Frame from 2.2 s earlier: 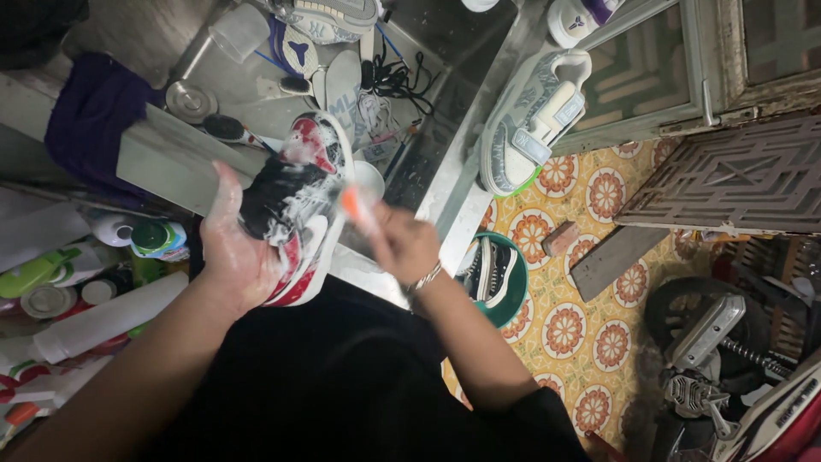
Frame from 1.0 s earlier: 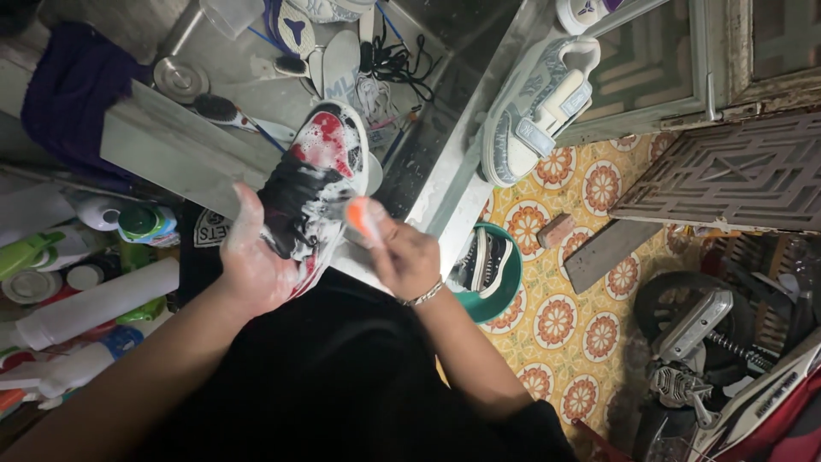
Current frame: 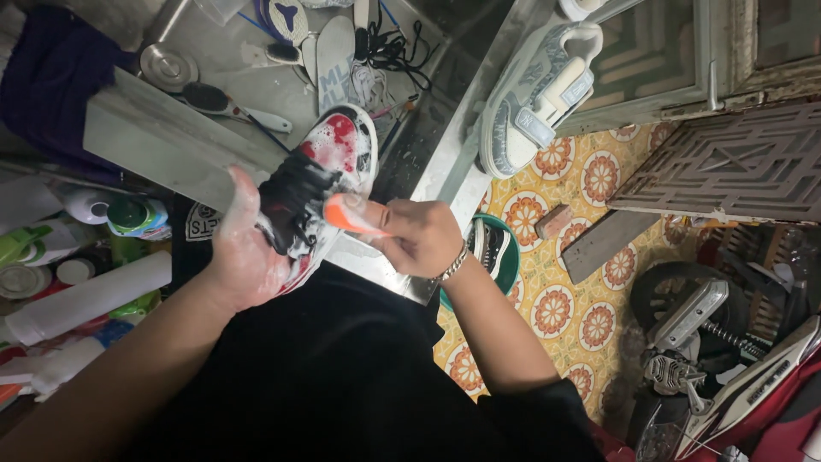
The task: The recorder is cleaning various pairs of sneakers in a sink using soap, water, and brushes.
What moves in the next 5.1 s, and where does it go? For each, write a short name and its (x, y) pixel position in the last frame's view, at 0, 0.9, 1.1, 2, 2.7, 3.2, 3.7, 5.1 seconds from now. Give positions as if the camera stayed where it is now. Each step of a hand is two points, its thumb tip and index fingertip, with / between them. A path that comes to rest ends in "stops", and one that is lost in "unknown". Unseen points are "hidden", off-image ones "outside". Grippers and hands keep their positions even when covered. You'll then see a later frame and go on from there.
red, black and white sneaker: (316, 193) (317, 215) (318, 219) (325, 210) (319, 201) (325, 191) (324, 202) (233, 110)
orange brush: (354, 216) (394, 207) (391, 216) (392, 194) (387, 194) (332, 229) (400, 179) (391, 140)
left hand: (237, 164)/(330, 167) (266, 130)/(348, 177) (284, 143)/(350, 190) (382, 295)/(368, 234) (380, 284)/(373, 224) (375, 277)/(372, 250) (382, 281)/(379, 236) (206, 169)/(217, 156)
right hand: (379, 226)/(357, 188) (410, 218)/(396, 189) (411, 217)/(404, 185) (412, 214)/(415, 191) (393, 215)/(397, 177) (371, 231)/(342, 203) (394, 215)/(383, 183) (397, 161)/(410, 124)

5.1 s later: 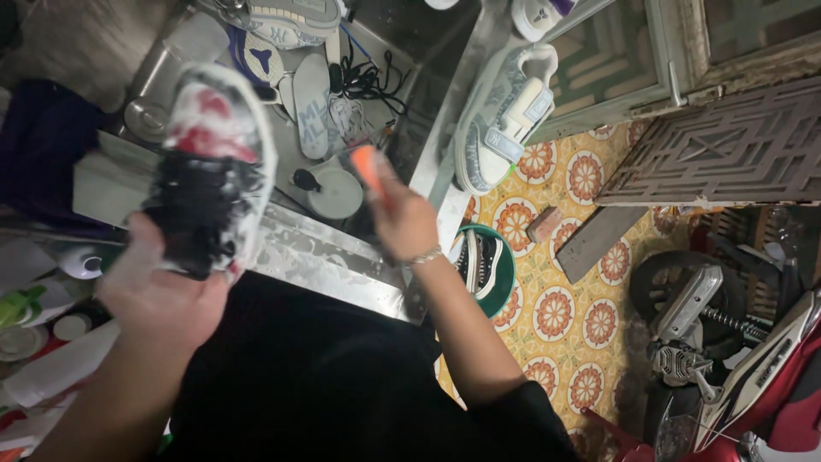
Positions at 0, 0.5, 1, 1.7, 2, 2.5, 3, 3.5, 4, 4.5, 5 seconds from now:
red, black and white sneaker: (212, 173) (158, 176) (158, 170) (159, 171) (222, 189) (257, 215) (309, 198) (322, 208) (329, 195) (325, 217) (296, 189)
orange brush: (371, 173) (323, 103) (290, 63) stops
white oval brush with dark bristles: (221, 148) (221, 148) (221, 148) (306, 103) (309, 124) (317, 171) (330, 246) (369, 200) (311, 267) (366, 188) (359, 188)
left hand: (191, 233)/(200, 217) (102, 211)/(127, 186) (102, 190)/(144, 175) (100, 210)/(141, 205) (111, 196)/(186, 176) (197, 223)/(237, 221) (252, 207)/(289, 204) (273, 200)/(312, 204) (266, 203)/(312, 212) (274, 202)/(317, 210) (217, 199)/(280, 186)
right hand: (377, 194)/(386, 158) (325, 135)/(337, 100) (272, 161)/(266, 150) (328, 141)/(320, 111) (366, 201)/(365, 197) (354, 199)/(353, 188) (361, 247)/(358, 206) (362, 238)/(358, 201) (341, 268)/(340, 224) (355, 228)/(355, 192) (366, 196)/(361, 179)

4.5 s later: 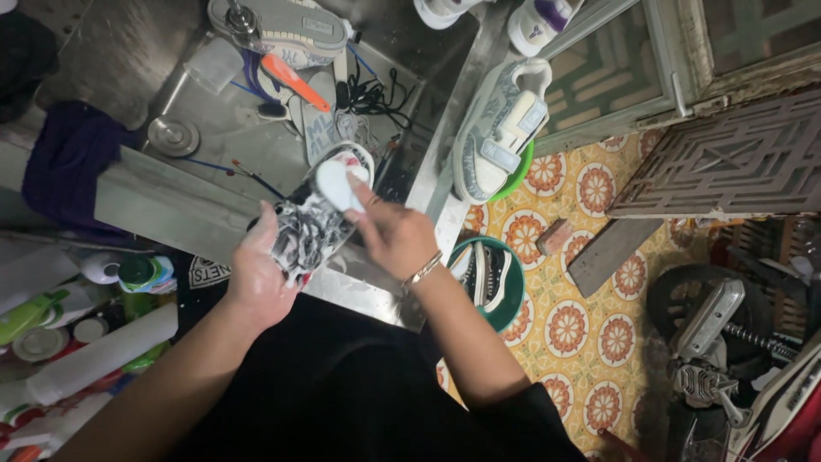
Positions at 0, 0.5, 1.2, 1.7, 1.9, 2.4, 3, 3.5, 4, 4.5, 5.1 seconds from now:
red, black and white sneaker: (314, 221) (284, 193) (283, 196) (346, 204) (349, 209) (341, 189) (310, 187) (272, 192) (246, 213) (256, 198) (314, 187)
white oval brush with dark bristles: (341, 189) (350, 192) (354, 184) (347, 212) (383, 202) (327, 266) (309, 254) (333, 219) (338, 233) (343, 249) (338, 250)
left hand: (264, 206)/(306, 214) (207, 202)/(268, 190) (210, 192)/(273, 183) (260, 194)/(331, 181) (258, 196)/(308, 175) (226, 199)/(292, 166) (203, 149)/(322, 150) (191, 187)/(264, 166) (259, 293)/(262, 280) (310, 261)/(302, 245) (336, 211)/(336, 191)
right hand: (341, 231)/(341, 196) (361, 202)/(357, 186) (362, 200)/(368, 183) (361, 239)/(369, 230) (378, 240)/(383, 215) (356, 275)/(356, 237) (338, 265)/(341, 234) (336, 253)/(338, 219) (346, 258)/(349, 221) (357, 269)/(361, 229) (373, 257)/(377, 218)

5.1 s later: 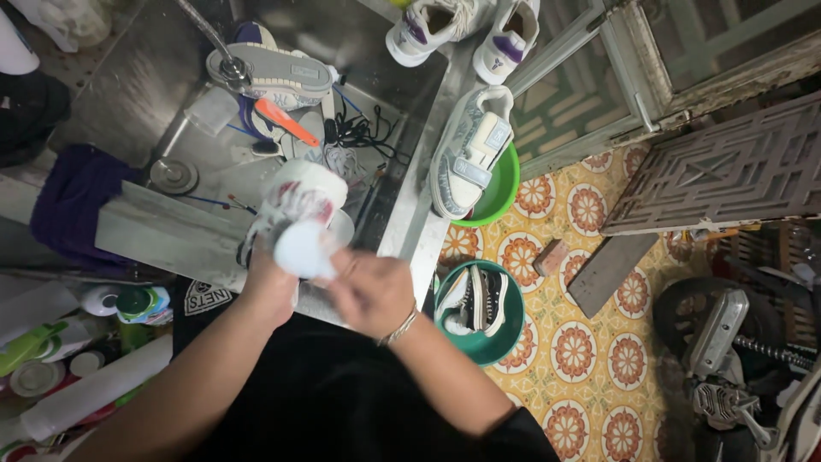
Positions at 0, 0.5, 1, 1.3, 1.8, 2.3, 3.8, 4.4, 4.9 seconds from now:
red, black and white sneaker: (295, 205) (275, 220) (267, 229) (261, 229) (249, 226) (308, 216) (237, 160) (291, 163) (305, 151)
white oval brush with dark bristles: (308, 253) (327, 215) (320, 252) (323, 254) (376, 207) hidden (312, 154) hidden hidden
long black brush: hidden hidden hidden hidden hidden hidden (354, 206) (322, 208) (331, 217)
left hand: (314, 226)/(316, 209) (273, 228)/(300, 213) (229, 248)/(264, 225) (221, 254)/(258, 240) (205, 274)/(226, 225) (256, 276)/(245, 260) (202, 167)/(246, 169) (251, 152)/(311, 158) (265, 154)/(306, 156)
right hand: (347, 265)/(347, 226) (333, 252)/(335, 212) (330, 276)/(332, 233) (334, 275)/(335, 232) (377, 234)/(379, 226) (359, 241)/(328, 239) (376, 200)/(386, 188) (351, 216)/(368, 202) (328, 239)/(334, 215)

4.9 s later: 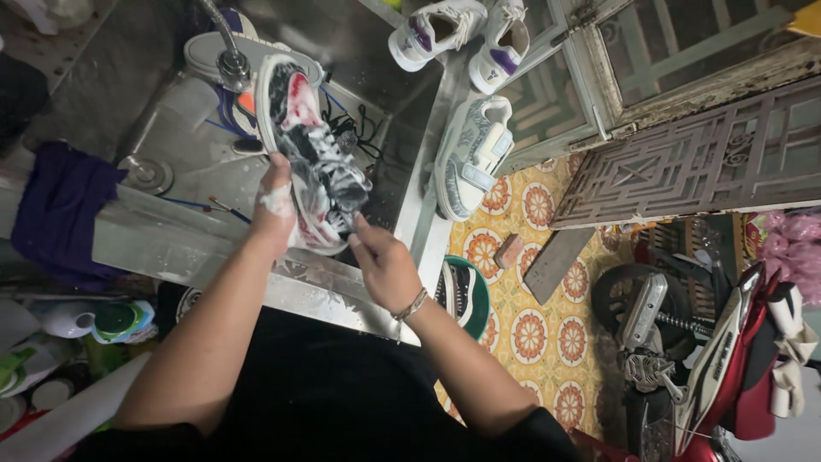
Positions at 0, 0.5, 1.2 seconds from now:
red, black and white sneaker: (310, 154) (341, 163) (343, 166)
left hand: (274, 158)/(308, 159) (297, 156)/(324, 165) (316, 166)/(329, 174)
right hand: (351, 243)/(353, 219) (356, 230)/(356, 235) (363, 232)/(356, 232)

